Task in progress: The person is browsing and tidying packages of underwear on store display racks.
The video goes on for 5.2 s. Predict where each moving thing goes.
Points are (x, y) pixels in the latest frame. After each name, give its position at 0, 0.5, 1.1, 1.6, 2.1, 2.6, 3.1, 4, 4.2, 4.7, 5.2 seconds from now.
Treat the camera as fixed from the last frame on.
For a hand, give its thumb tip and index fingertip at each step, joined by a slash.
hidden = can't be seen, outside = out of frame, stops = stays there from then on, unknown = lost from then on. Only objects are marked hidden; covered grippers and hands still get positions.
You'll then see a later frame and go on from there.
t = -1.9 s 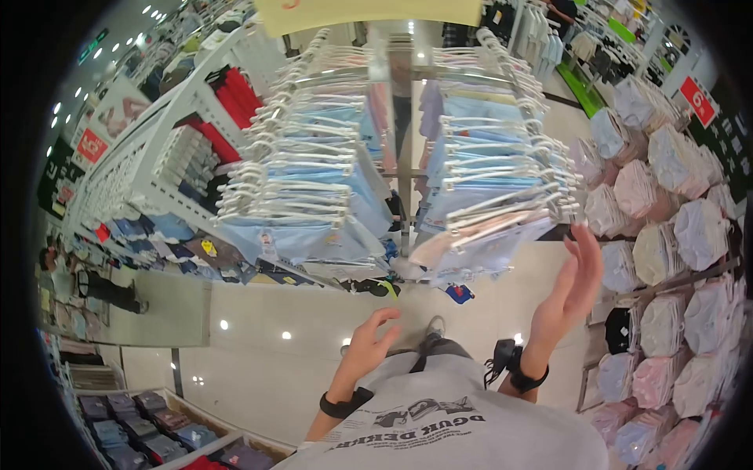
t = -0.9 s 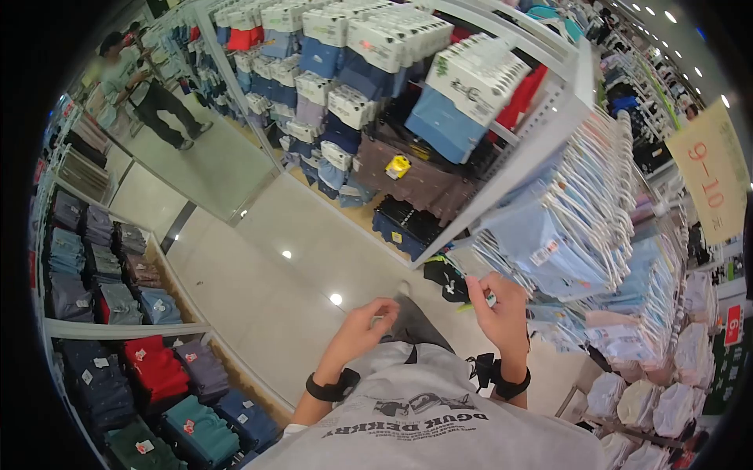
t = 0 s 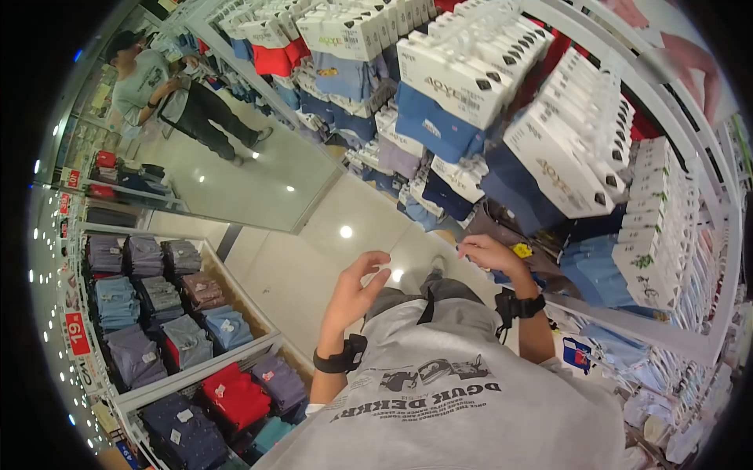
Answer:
left hand: (387, 273)/(385, 256) (348, 197)/(345, 153) (379, 143)/(380, 116) (389, 143)/(403, 114) (413, 127)/(422, 100) (391, 137)/(409, 111) (372, 145)/(386, 116) (408, 295)/(414, 291) (448, 327)/(443, 324) (564, 378)/(570, 374) (617, 392)/(625, 387)
right hand: (461, 247)/(461, 258) (429, 191)/(430, 183) (411, 202)/(412, 198) (401, 135)/(427, 110) (411, 132)/(437, 97) (410, 145)/(424, 116) (390, 162)/(398, 132) (508, 375)/(505, 377) (513, 406)/(511, 407) (544, 432)/(536, 434) (604, 413)/(597, 415)

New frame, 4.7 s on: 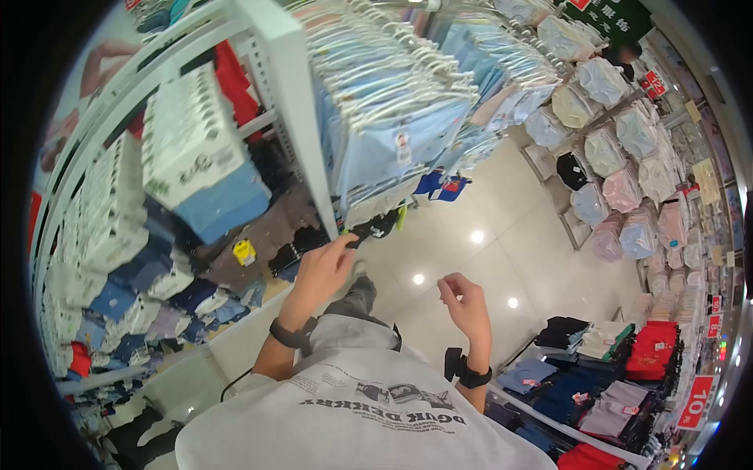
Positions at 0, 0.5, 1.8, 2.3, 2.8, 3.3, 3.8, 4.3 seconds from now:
left hand: (354, 252)/(355, 243) (412, 177)/(416, 163) (442, 209)/(429, 193) (336, 352)/(336, 343) (267, 410)/(267, 404) (200, 384)/(202, 380) (182, 342)/(183, 336) (138, 366)/(138, 360)
right hand: (443, 282)/(445, 289) (459, 191)/(461, 201) (503, 182)/(497, 183) (402, 271)/(390, 273) (288, 304)/(282, 301) (242, 259)/(244, 258) (241, 249)/(253, 263) (222, 273)/(233, 275)

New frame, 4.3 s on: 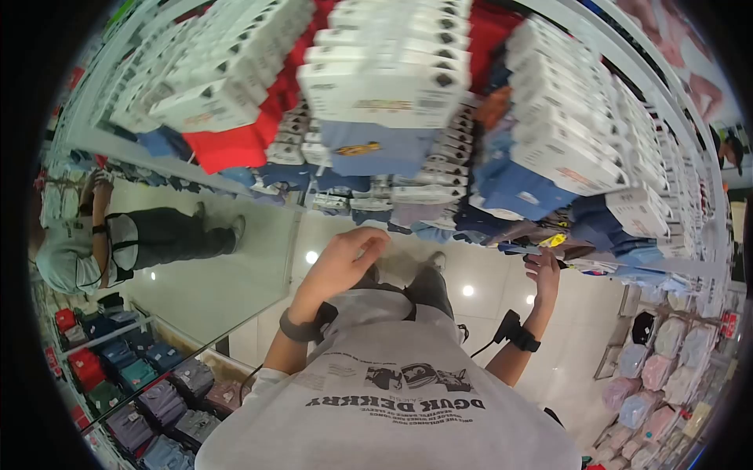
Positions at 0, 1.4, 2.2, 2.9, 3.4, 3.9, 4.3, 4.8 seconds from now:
left hand: (380, 247)/(384, 239) (326, 209)/(325, 191) (505, 344)/(512, 336) (581, 347)/(586, 344) (626, 323)/(631, 320) (636, 312)/(640, 309) (648, 314)/(650, 311) (663, 296)/(667, 285)
right hand: (547, 246)/(535, 247) (428, 264)/(422, 258) (559, 368)/(556, 364) (595, 372)/(591, 369) (642, 328)/(636, 327) (669, 304)/(661, 310) (677, 306)/(674, 308) (675, 301)/(679, 293)

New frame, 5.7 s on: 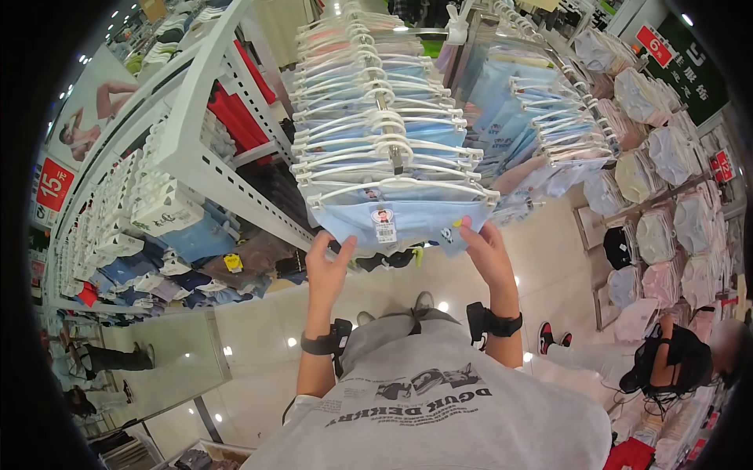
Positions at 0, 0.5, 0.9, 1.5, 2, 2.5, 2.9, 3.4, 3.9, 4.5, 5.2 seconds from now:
light blue panda-print children's boxers on a white hanger: (400, 223) (402, 247) (406, 270) (404, 271) (404, 271) (399, 262) (388, 260) (379, 262) (392, 213) stops
left hand: (350, 240)/(345, 239) (372, 287)/(375, 281) (309, 268)/(343, 252) (342, 281)/(366, 267) (341, 286)/(365, 269) (329, 287)/(351, 268) (306, 281)/(329, 263) (302, 291)/(331, 276) (267, 307)/(303, 295) (208, 325)/(226, 308) (146, 320)/(158, 307)
right hand: (462, 227)/(457, 219) (476, 249)/(454, 237) (508, 245)/(465, 247) (467, 270)/(448, 265) (448, 290)/(450, 273) (461, 286)/(461, 269) (478, 260)/(457, 247) (462, 285)/(439, 270) (470, 267)/(474, 255) (230, 318)/(241, 323) (159, 311)/(164, 308)

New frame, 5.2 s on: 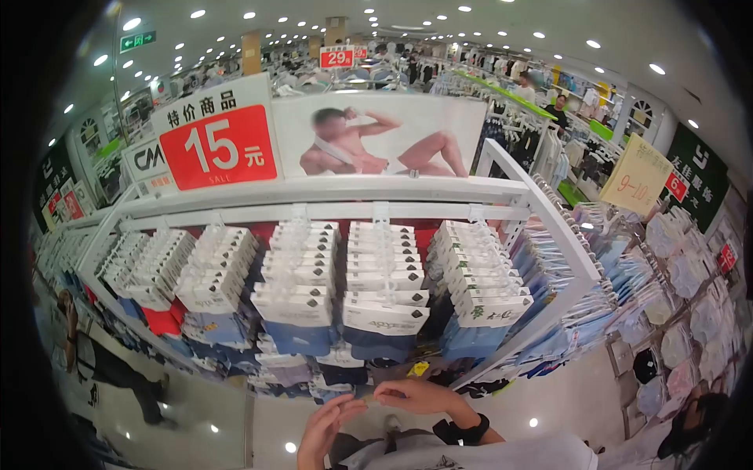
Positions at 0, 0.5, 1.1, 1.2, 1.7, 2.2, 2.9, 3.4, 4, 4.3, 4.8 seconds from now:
grey-blue AOYE underwear pack with orange print: (214, 313) (214, 313) (214, 313) (214, 313) (214, 313) (214, 313) (218, 312) (224, 311) (233, 435) (255, 439) (247, 447)
left hand: (336, 408)/(352, 396) (234, 419)/(250, 416) (199, 419)/(214, 421) (200, 420)/(214, 421) (209, 401)/(220, 398) (199, 378)/(209, 372) (196, 315)/(182, 297) (194, 311)/(200, 307) (205, 414)/(211, 407) (230, 424)/(226, 402) (218, 425)/(256, 431)
right hand: (381, 401)/(377, 399) (281, 431)/(288, 436) (228, 436)/(238, 443) (229, 436)/(237, 442) (260, 438)/(265, 442) (264, 438)/(268, 441) (270, 446)/(274, 448) (275, 453)/(277, 453) (247, 467)/(246, 438) (249, 450)/(259, 431) (225, 455)/(234, 440)

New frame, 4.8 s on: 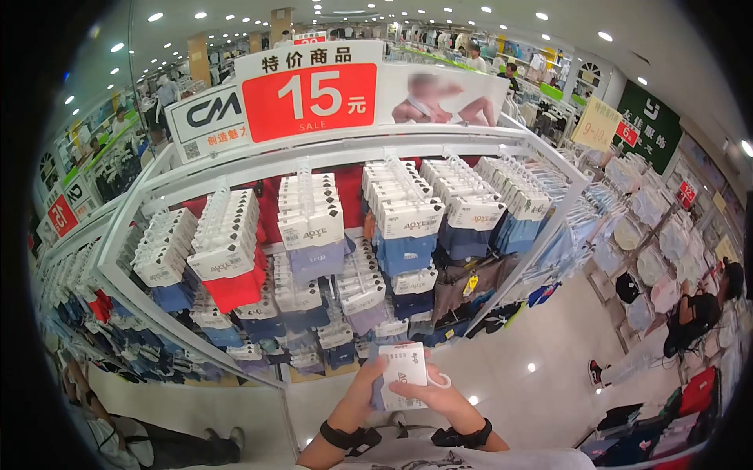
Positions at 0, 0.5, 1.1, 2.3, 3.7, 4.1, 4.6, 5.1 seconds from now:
grey-blue AOYE underwear pack with orange print: (393, 377) (403, 382) (456, 368) (437, 320) (332, 283) (324, 280) (331, 273) (310, 274)
left hand: (380, 351)/(409, 345) (365, 382)/(390, 372) (444, 359)/(441, 362) (430, 299)/(421, 302) (310, 267)/(303, 260) (301, 259)/(297, 253) (304, 267)/(302, 269) (339, 314)/(340, 323)
right hand: (392, 386)/(387, 370) (427, 385)/(414, 362) (481, 375)/(472, 363) (474, 313)/(459, 302) (344, 277)/(338, 263) (335, 272)/(331, 260) (341, 284)/(339, 282) (410, 292)/(412, 305)

